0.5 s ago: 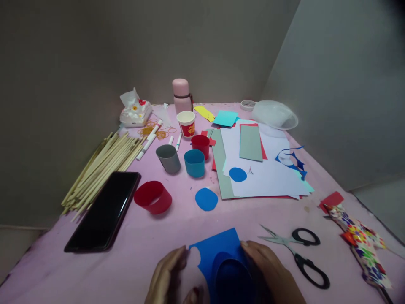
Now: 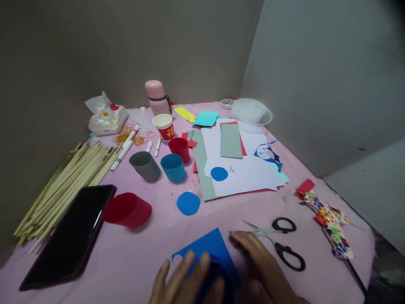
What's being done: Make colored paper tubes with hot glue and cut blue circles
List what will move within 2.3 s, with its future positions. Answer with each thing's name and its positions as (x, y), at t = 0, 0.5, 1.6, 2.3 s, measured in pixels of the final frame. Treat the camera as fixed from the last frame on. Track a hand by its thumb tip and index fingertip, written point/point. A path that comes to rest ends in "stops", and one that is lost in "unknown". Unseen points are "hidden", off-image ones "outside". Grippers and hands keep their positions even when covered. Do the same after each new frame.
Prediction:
blue paper tube: (216, 285) (215, 285) (210, 279) (202, 285)
blue paper sheet with cutouts: (208, 252) (208, 252) (211, 257) (213, 260)
right hand: (248, 281)/(235, 236) (239, 252)/(229, 236) (221, 253)/(225, 257) (217, 265)/(212, 266)

